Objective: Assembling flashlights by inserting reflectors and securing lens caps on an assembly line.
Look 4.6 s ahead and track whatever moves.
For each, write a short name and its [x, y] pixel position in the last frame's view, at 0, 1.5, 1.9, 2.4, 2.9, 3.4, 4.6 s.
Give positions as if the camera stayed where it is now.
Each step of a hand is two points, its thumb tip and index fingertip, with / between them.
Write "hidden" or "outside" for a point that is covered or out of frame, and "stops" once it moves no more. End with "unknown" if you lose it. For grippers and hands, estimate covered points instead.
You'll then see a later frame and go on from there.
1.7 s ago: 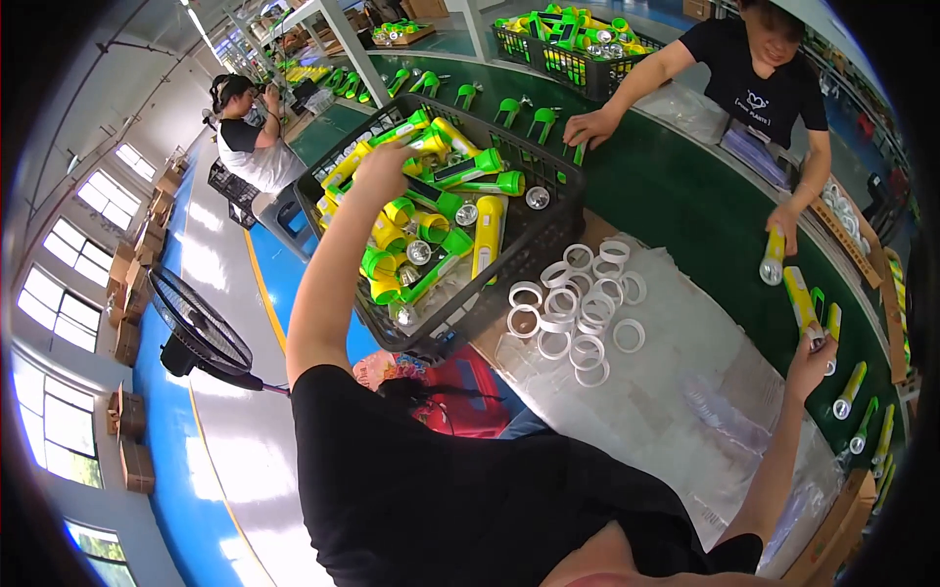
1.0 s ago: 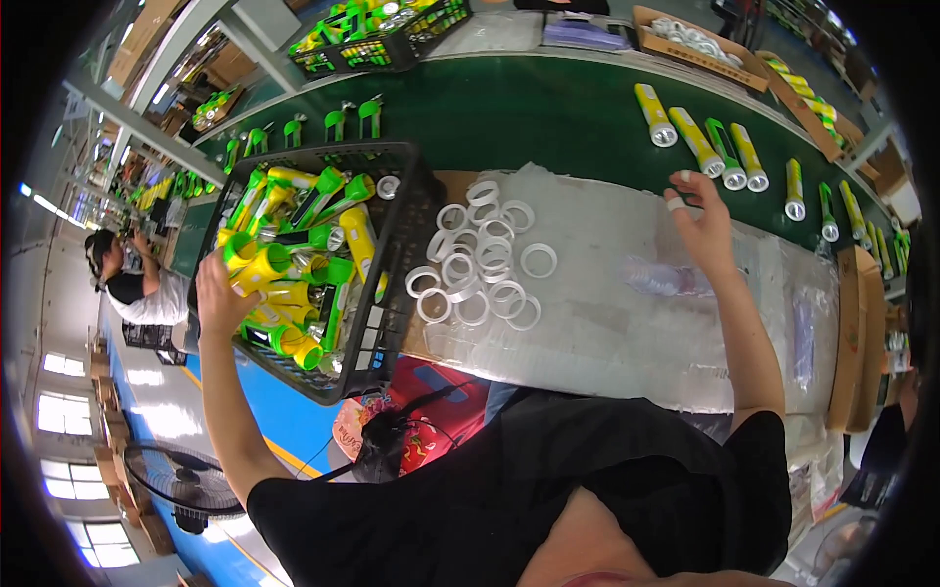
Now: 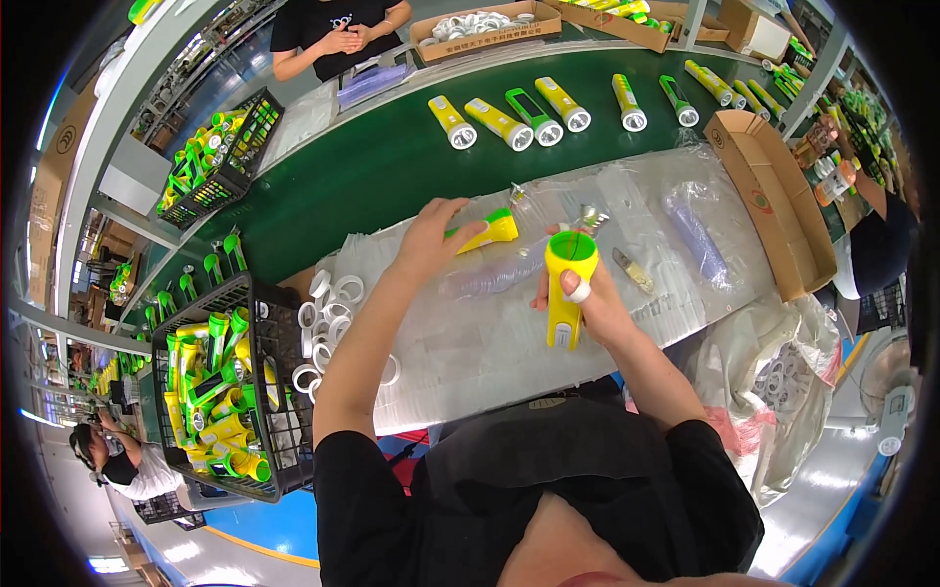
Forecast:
yellow and green flashlight: [567, 288] [486, 372] [471, 383] [455, 328] [458, 324] [471, 330] [487, 330]
yellow and green flashlight: [482, 232] [455, 244] stops
white plastic lens ring: hidden [372, 323] [372, 323] [401, 312] [438, 298] [470, 290] [500, 279]
left hand: [485, 235]/[470, 205] [467, 339]/[472, 300] [453, 349]/[471, 316] [398, 329]/[400, 296] [459, 331]/[444, 303] [480, 330]/[470, 289] [509, 312]/[501, 284]
right hand: [563, 269]/[550, 228] [471, 337]/[460, 314] [457, 351]/[445, 332] [451, 308]/[445, 281] [449, 320]/[441, 282] [492, 304]/[486, 266] [497, 305]/[514, 260]

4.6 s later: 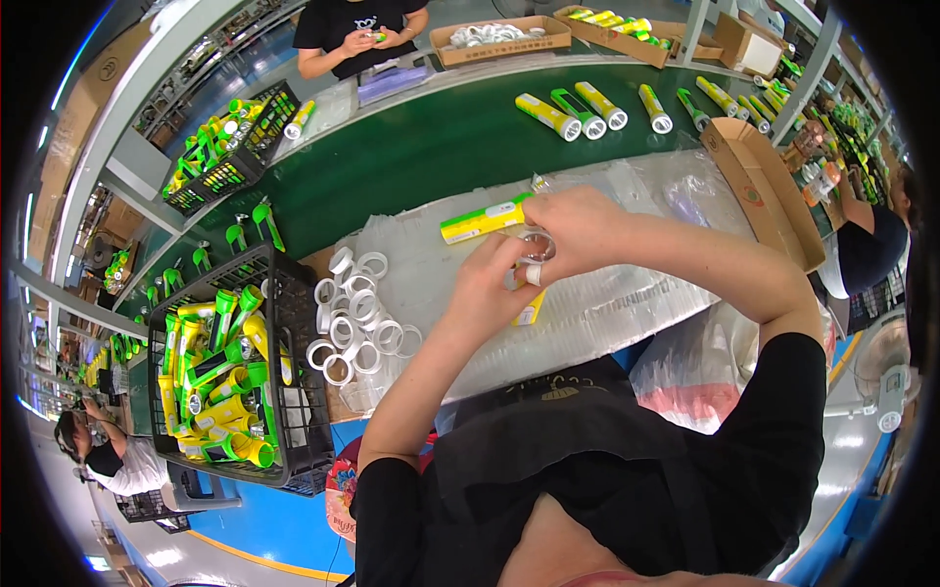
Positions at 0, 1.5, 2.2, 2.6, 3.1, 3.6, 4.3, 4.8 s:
yellow and green flashlight: [529, 286] [523, 116] stops
yellow and green flashlight: [486, 220] [501, 197] [521, 339] [522, 348] [542, 320] [532, 328] [505, 292] [497, 284]
white plastic lens ring: [535, 247] [546, 127] stops
left hand: [542, 280]/[537, 248] [496, 220]/[492, 199] [490, 262]/[518, 236] [494, 321]/[501, 295] [492, 277]/[470, 242] [499, 307]/[507, 272] [459, 315]/[439, 272] [436, 280]/[422, 248]
right hand: [531, 271]/[546, 231] [547, 167]/[550, 188] [506, 345]/[484, 319] [491, 323]/[477, 299] [531, 275]/[512, 272] [506, 301]/[490, 286] [494, 276]/[478, 255] [482, 272]/[474, 248]

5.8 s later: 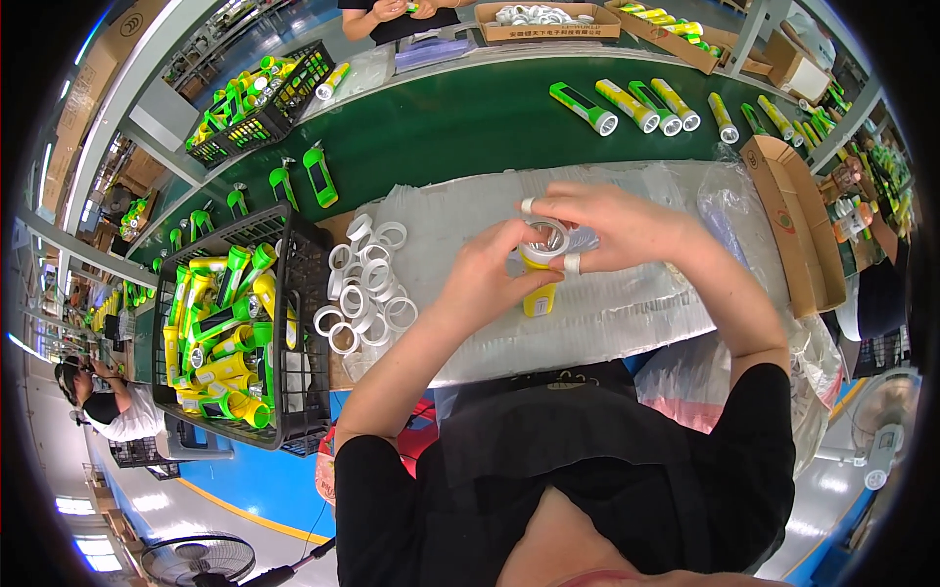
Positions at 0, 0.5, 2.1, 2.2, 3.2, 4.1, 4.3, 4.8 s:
yellow and green flashlight: [539, 276] [539, 282] [488, 115] [489, 115] [511, 107] stops
yellow and green flashlight: [320, 176] [320, 176] [327, 175] [329, 172] [529, 346] [552, 320] [572, 311] [562, 309]
white plastic lens ring: [545, 239] [545, 238] hidden hidden [532, 119] stops
left hand: [554, 276]/[538, 239] [562, 267]/[544, 236] [367, 179]/[355, 173] [364, 182]/[355, 177] [522, 263]/[526, 223] [529, 261]/[507, 211] [515, 257]/[499, 217] [522, 274]/[527, 237]
right hand: [561, 261]/[547, 225] [543, 246]/[571, 204] [506, 132]/[527, 114] [507, 136]/[526, 117] [504, 335]/[487, 309] [549, 276]/[530, 267] [573, 271]/[549, 265] [547, 279]/[528, 269]

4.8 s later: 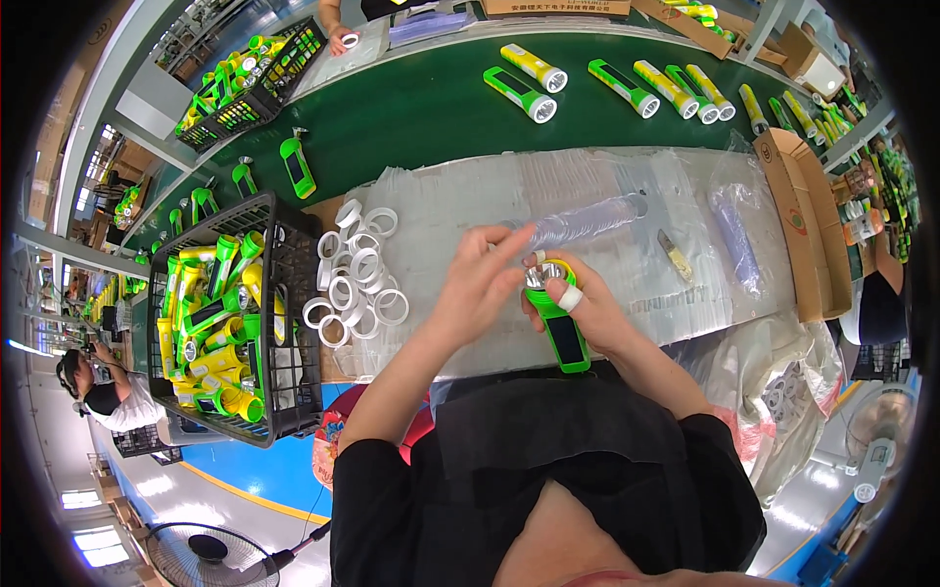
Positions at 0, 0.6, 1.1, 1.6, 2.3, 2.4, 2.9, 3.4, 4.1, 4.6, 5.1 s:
yellow and green flashlight: [560, 318] [536, 331] [523, 272] [522, 267] [545, 271] [544, 272] [547, 276] [546, 272] [536, 342] [516, 246] [494, 144]
white plastic lens ring: hidden hidden hidden [495, 230] [552, 236] [553, 235] [563, 237] [561, 226] [569, 299] [536, 223] [541, 135]
left hand: [519, 268]/[526, 229] [508, 300]/[530, 268] [394, 229]/[391, 189] [505, 259]/[489, 232] [555, 279]/[548, 235] [558, 278]/[549, 235] [568, 271]/[560, 235] [558, 256]/[554, 224] [556, 339]/[569, 272] [537, 268]/[528, 222] [452, 179]/[430, 139]
right hand: [545, 277]/[526, 263] [509, 304]/[494, 281] [507, 255]/[499, 228] [500, 252]/[493, 223] [567, 256]/[550, 215] [568, 255]/[551, 216] [571, 267]/[573, 227] [560, 241]/[571, 206] [543, 297]/[548, 248] [507, 243]/[529, 199] [515, 137]/[534, 111]

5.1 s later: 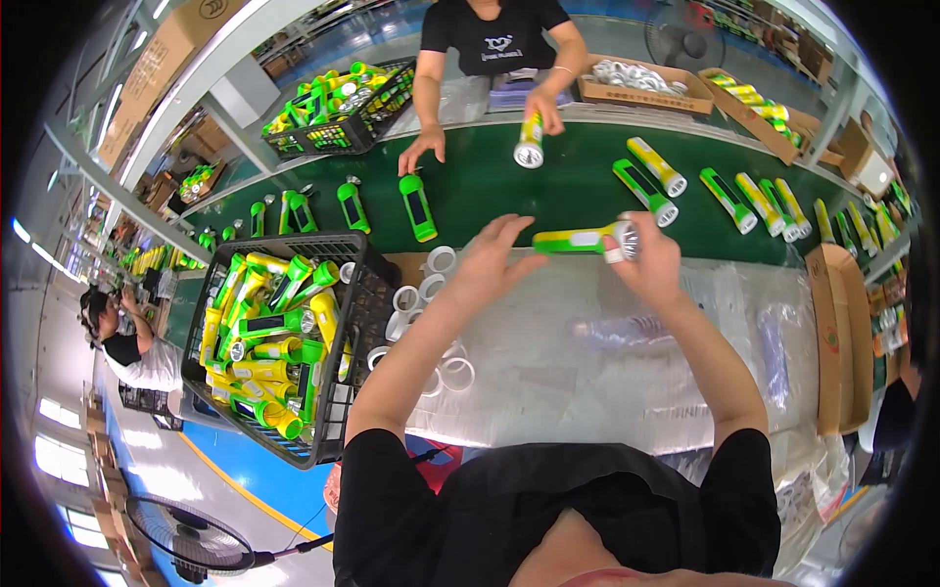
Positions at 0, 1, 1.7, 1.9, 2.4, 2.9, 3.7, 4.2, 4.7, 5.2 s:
yellow and green flashlight: [583, 241] [654, 210] stops
yellow and green flashlight: hidden hidden [357, 262] [570, 336] [694, 388] [662, 388] [577, 436] [604, 412] [588, 424] [583, 364]
yellow and green flashlight: hidden [309, 344] [324, 244] [566, 282] [635, 278] [624, 269] stops
white plastic lens ring: [626, 241] [675, 234] stops
left hand: [537, 263]/[524, 221] [319, 345]/[299, 342] [365, 272]/[343, 220] [564, 335]/[560, 268] [631, 298]/[627, 265] [587, 352]/[594, 304] [574, 422]/[585, 374] [555, 349]/[545, 311] [571, 395]/[590, 367] [486, 253]/[466, 220]
right hand: [602, 237]/[624, 216] [604, 264]/[611, 243] [561, 328]/[544, 303] [594, 302]/[580, 269] [737, 353]/[706, 342] [687, 366]/[658, 341] [556, 404]/[547, 379] [606, 381]/[590, 359] [567, 397]/[554, 366] [573, 359]/[570, 326]

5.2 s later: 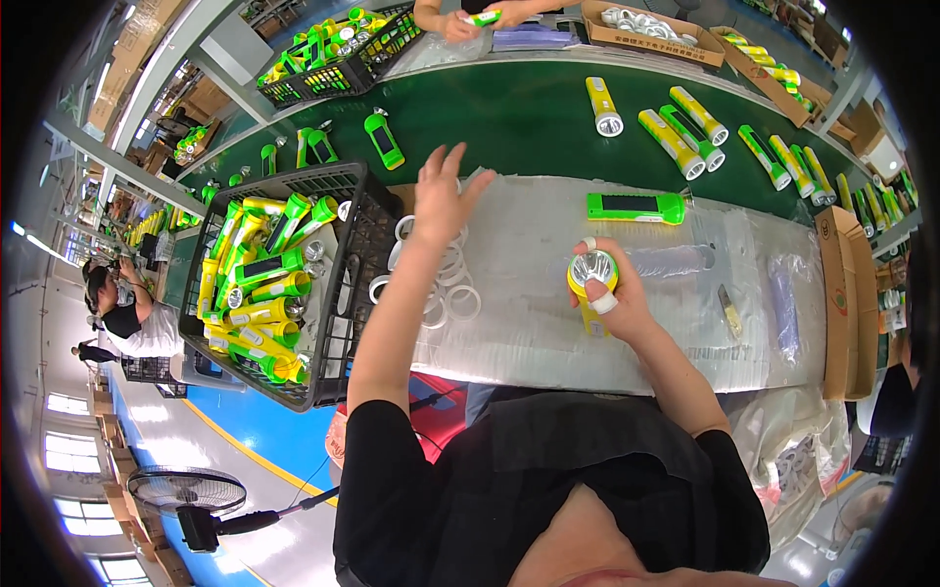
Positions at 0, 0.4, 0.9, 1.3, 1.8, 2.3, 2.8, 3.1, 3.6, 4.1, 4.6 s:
yellow and green flashlight: [593, 289] [594, 283] [593, 286] [630, 308] [622, 297] [626, 305] [603, 279] [582, 309] [541, 102] [510, 96] [510, 96]
yellow and green flashlight: [636, 208] [636, 208] [636, 208] [636, 208] [636, 208] [636, 208] [636, 208] [636, 208] [623, 208] [628, 220] [568, 363]
white plastic lens ring: hidden [507, 181] [588, 246] [648, 273] [641, 268] [649, 270] [603, 252] [574, 279] [521, 104] [494, 112] [494, 112]
left hand: [491, 181]/[470, 148] [509, 193]/[502, 169] [589, 286]/[589, 254] [643, 302]/[640, 262] [633, 295]/[633, 262] [641, 292]/[643, 263] [608, 278]/[597, 244] [597, 287]/[592, 256] [540, 101]/[527, 93] [622, 244]/[629, 197] [549, 288]/[574, 284]
right hand: [583, 282]/[579, 249] [580, 272]/[579, 242] [600, 263]/[588, 226] [661, 272]/[661, 231] [638, 295]/[648, 246] [635, 307]/[651, 253] [591, 306]/[609, 260] [558, 330]/[567, 298] [678, 196]/[672, 186] [661, 213]/[644, 207] [557, 371]/[540, 332]

